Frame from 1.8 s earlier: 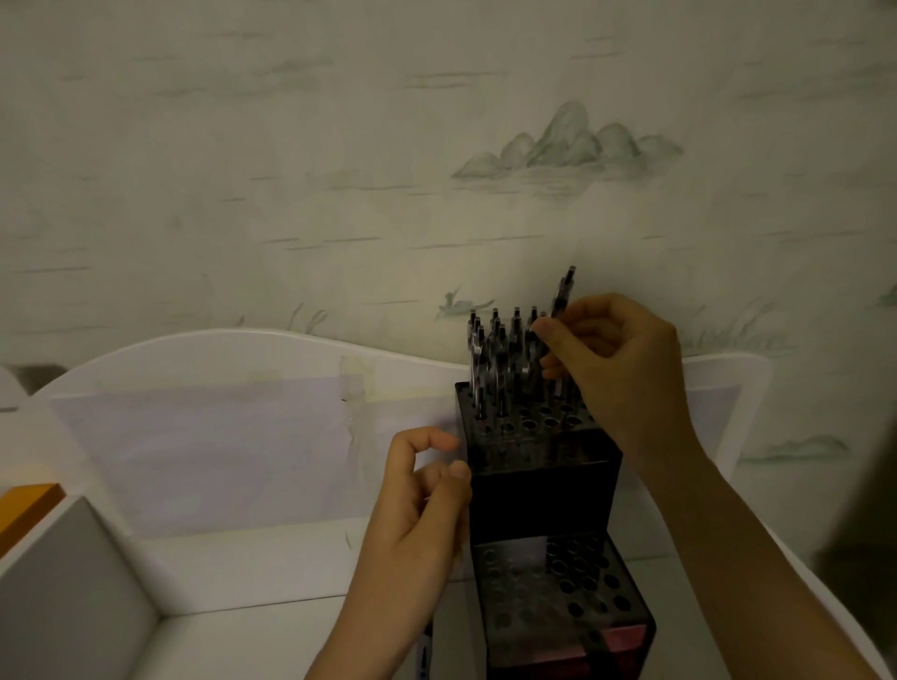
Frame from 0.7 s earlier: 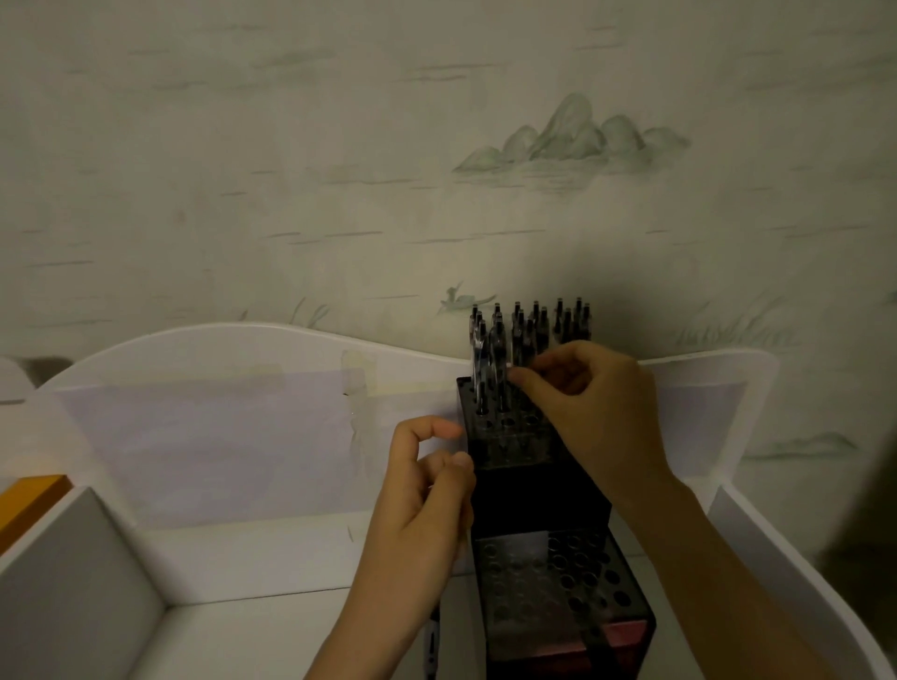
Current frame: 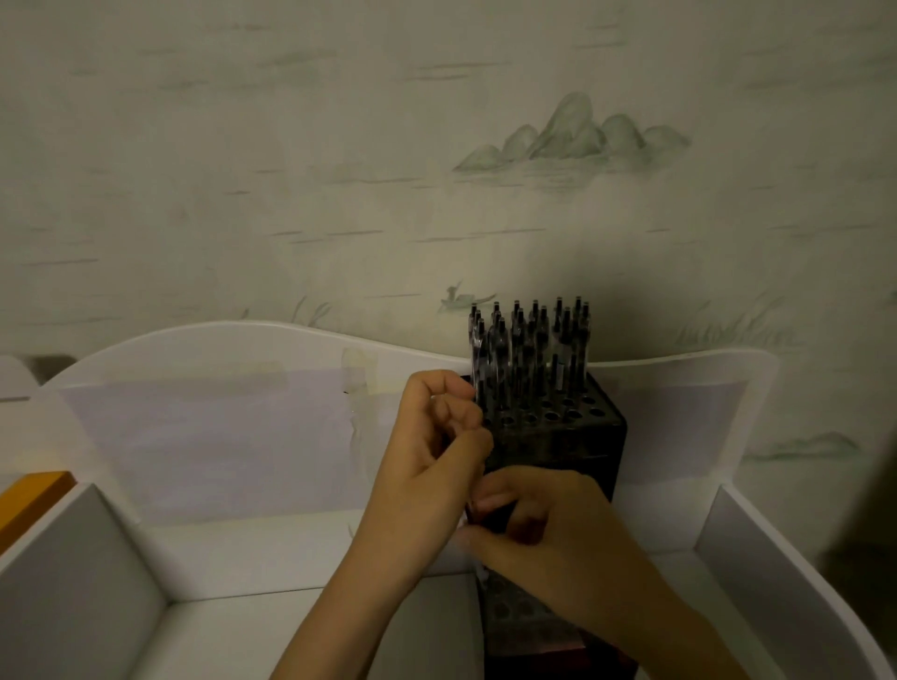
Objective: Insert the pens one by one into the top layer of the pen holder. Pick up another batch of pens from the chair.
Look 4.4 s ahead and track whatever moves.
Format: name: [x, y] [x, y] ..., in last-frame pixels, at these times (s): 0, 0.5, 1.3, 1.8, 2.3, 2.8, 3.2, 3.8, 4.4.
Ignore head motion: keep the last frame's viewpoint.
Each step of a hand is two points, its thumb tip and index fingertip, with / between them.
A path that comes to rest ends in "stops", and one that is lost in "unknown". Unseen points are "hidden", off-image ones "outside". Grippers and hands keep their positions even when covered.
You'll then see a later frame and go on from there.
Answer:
black click pen: [471, 522] [527, 466] [562, 316] [556, 334] [554, 362] hidden hidden hidden hidden
left hand: [481, 440]/[480, 401] [466, 437]/[479, 392] [432, 469]/[440, 424] [436, 472]/[445, 423] [445, 470]/[455, 412] [425, 479]/[428, 416] [282, 564]/[279, 480] outside outside
right hand: [456, 530]/[462, 509] [508, 477]/[509, 462] [539, 330]/[558, 330] [528, 354]/[554, 347] [521, 396]/[552, 380] [427, 524]/[432, 458] [310, 576]/[309, 483] outside outside

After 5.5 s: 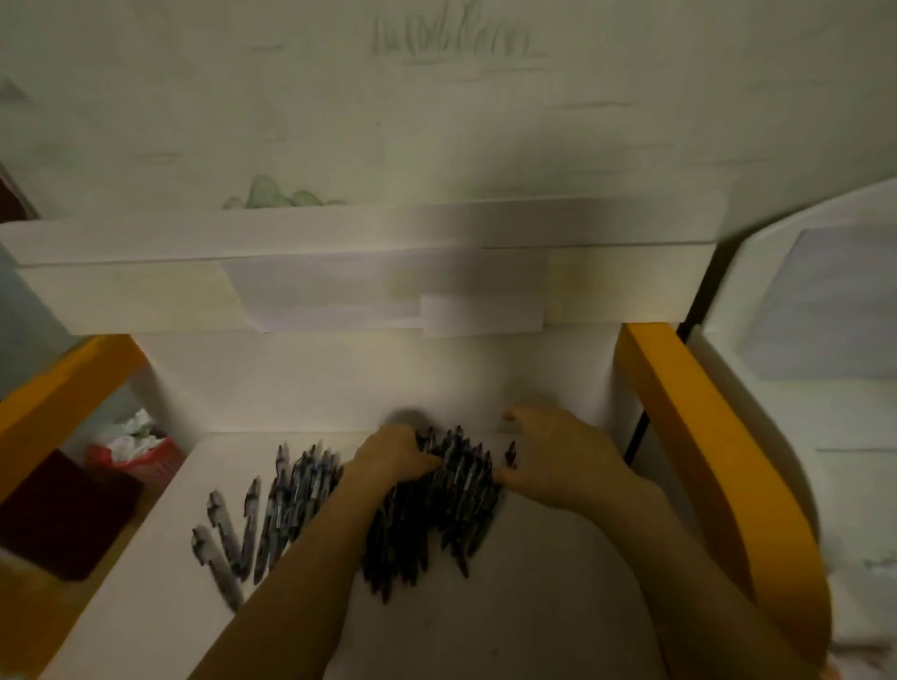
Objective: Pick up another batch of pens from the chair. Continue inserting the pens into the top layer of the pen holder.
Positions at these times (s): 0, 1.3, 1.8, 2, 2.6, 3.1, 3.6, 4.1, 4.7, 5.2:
bunch of black click pens: [418, 494] [424, 479] [420, 445] [417, 438] [413, 424] [620, 421] outside outside outside outside
left hand: [447, 465]/[419, 450] [438, 467]/[433, 470] [431, 447]/[421, 433] [422, 442]/[417, 417] [448, 416]/[447, 414] [689, 394]/[686, 377] outside outside outside outside
right hand: [488, 466]/[503, 410] [492, 470]/[506, 446] [488, 474]/[498, 456] [482, 471]/[490, 457] [466, 485]/[462, 442] [710, 464]/[720, 385] outside outside outside outside

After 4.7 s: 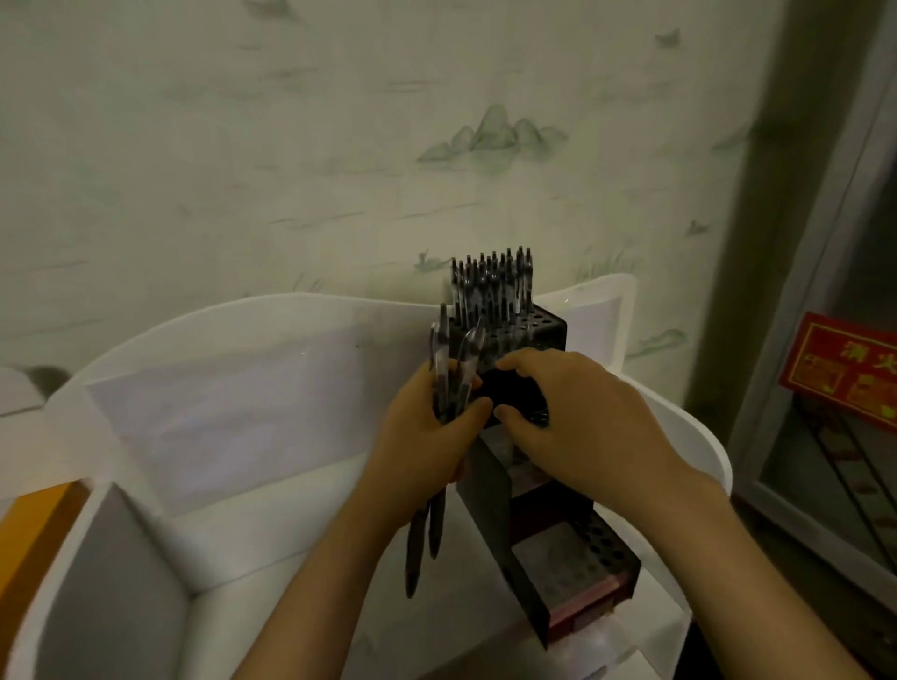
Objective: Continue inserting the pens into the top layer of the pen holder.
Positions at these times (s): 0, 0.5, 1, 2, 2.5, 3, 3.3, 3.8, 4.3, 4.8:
bunch of black click pens: [440, 435] [513, 413] [518, 388] [492, 366] [494, 367] [496, 367] [500, 370] [509, 379] [525, 403] [526, 403]
black click pen: hidden [523, 360] [533, 346] [544, 252] [533, 264] [527, 279] [525, 290] [544, 281] hidden hidden
black click pen: hidden hidden hidden hidden hidden hidden hidden [516, 322] [540, 330] [589, 247]
left hand: [485, 393]/[482, 387] [539, 367]/[537, 339] [551, 345]/[537, 323] [507, 314]/[511, 325] [509, 314]/[512, 327] [512, 316]/[514, 326] [515, 318]/[517, 327] [527, 330]/[528, 338] [543, 346]/[548, 333] [543, 333]/[542, 339]
right hand: [493, 399]/[493, 350] [532, 331]/[522, 339] [523, 325]/[528, 333] [537, 242]/[542, 240] [525, 253]/[531, 246] [516, 274]/[524, 272] [514, 307]/[524, 291] [545, 296]/[544, 298] [523, 327]/[527, 327] [578, 237]/[580, 237]

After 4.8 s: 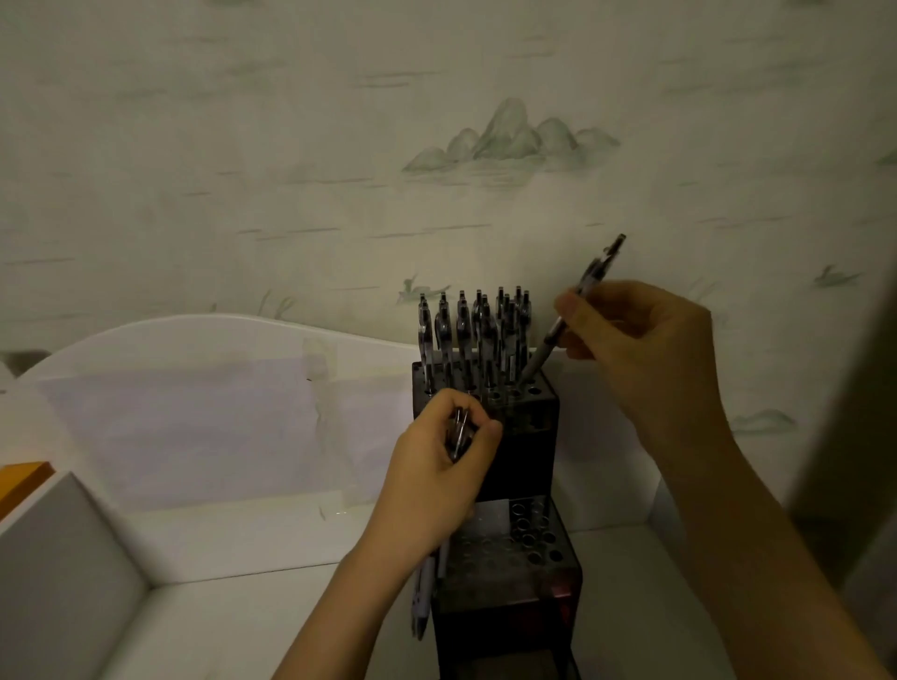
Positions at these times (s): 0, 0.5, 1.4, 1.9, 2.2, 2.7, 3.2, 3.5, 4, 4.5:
bunch of black click pens: [442, 516] [432, 512] [428, 518] [392, 523] [340, 523] [314, 527] [311, 524] [294, 525] [308, 528] [311, 528]
black click pen: [570, 311] [547, 320] [524, 349] [522, 348] hidden hidden hidden hidden hidden hidden
black click pen: hidden hidden hidden hidden hidden [334, 519] [355, 490] [405, 433] [439, 325] [425, 344]
left hand: [497, 418]/[490, 427] [479, 413]/[482, 416] [472, 419]/[475, 421] [427, 412]/[425, 416] [360, 412]/[364, 403] [324, 416]/[338, 401] [326, 410]/[339, 417] [310, 406]/[325, 419] [332, 411]/[349, 426] [341, 414]/[355, 431]
right hand: [564, 293]/[569, 292] [536, 311]/[547, 299] [509, 370]/[527, 347] [448, 439]/[465, 425] [356, 531]/[362, 515] [344, 532]/[344, 526] [372, 516]/[372, 512] [415, 471]/[425, 464] [431, 360]/[446, 356] [415, 375]/[435, 368]

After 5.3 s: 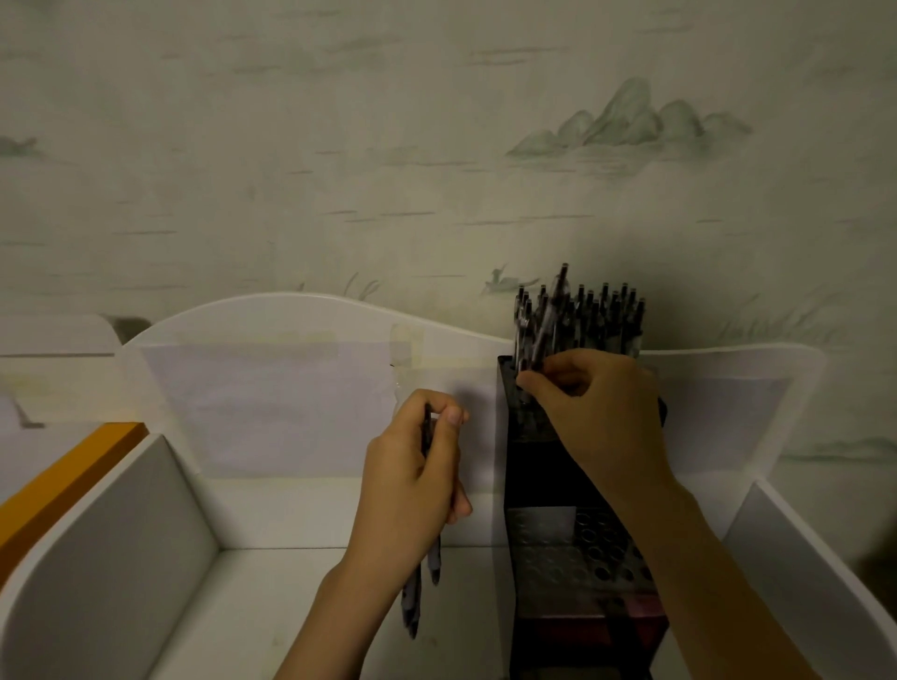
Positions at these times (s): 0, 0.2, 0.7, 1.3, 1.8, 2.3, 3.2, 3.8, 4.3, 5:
bunch of black click pens: [422, 522] [422, 522] [419, 526] [421, 526] [436, 518] [439, 514] [435, 525] [421, 533] stops
black click pen: [544, 334] [546, 335] [536, 334] [524, 365] stops
black click pen: hidden hidden hidden hidden hidden [469, 510] [541, 437] [579, 318] [559, 335] [552, 360]
left hand: [452, 410]/[464, 426] [451, 409]/[463, 427] [449, 415]/[461, 432] [453, 417]/[466, 435] [458, 406]/[465, 426] [472, 409]/[482, 415] [509, 419]/[494, 424] [501, 436]/[495, 426] [494, 435]/[488, 423] [492, 436]/[488, 421]
right hand: [521, 367]/[535, 361] [523, 370]/[533, 358] [521, 370]/[528, 357] [511, 387]/[528, 378] [468, 526]/[466, 505] [464, 517]/[450, 486] [591, 469]/[590, 454] [555, 364]/[559, 347] [541, 372]/[553, 364] [542, 386]/[556, 369]

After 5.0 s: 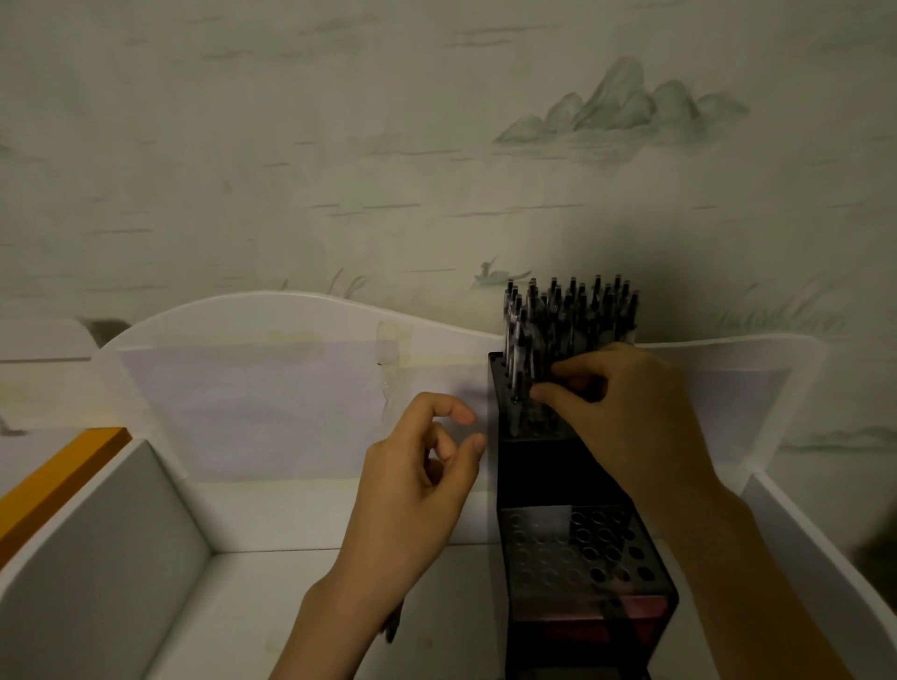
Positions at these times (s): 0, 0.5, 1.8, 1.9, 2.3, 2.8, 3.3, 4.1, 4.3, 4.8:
bunch of black click pens: [409, 543] [412, 546] [453, 529] [449, 527] [445, 530] [435, 530] [438, 531] [438, 530] [441, 531] [457, 521]
black click pen: hidden hidden [536, 499] [566, 462] [616, 306] [586, 310] [580, 326] [570, 359] stops
left hand: [480, 438]/[476, 423] [483, 442]/[479, 427] [465, 405]/[503, 409] [459, 400]/[497, 405] [460, 408]/[497, 417] [449, 413]/[487, 421] [453, 416]/[489, 422] [455, 415]/[491, 422] [460, 414]/[496, 421] [480, 405]/[513, 415]
right hand: [533, 385]/[548, 366] [536, 385]/[545, 384] [530, 518]/[521, 503] [555, 485]/[552, 465] [595, 326]/[606, 305] [575, 322]/[585, 311] [567, 336]/[579, 328] [554, 378]/[570, 376] [550, 375]/[564, 375] [508, 516]/[515, 496]

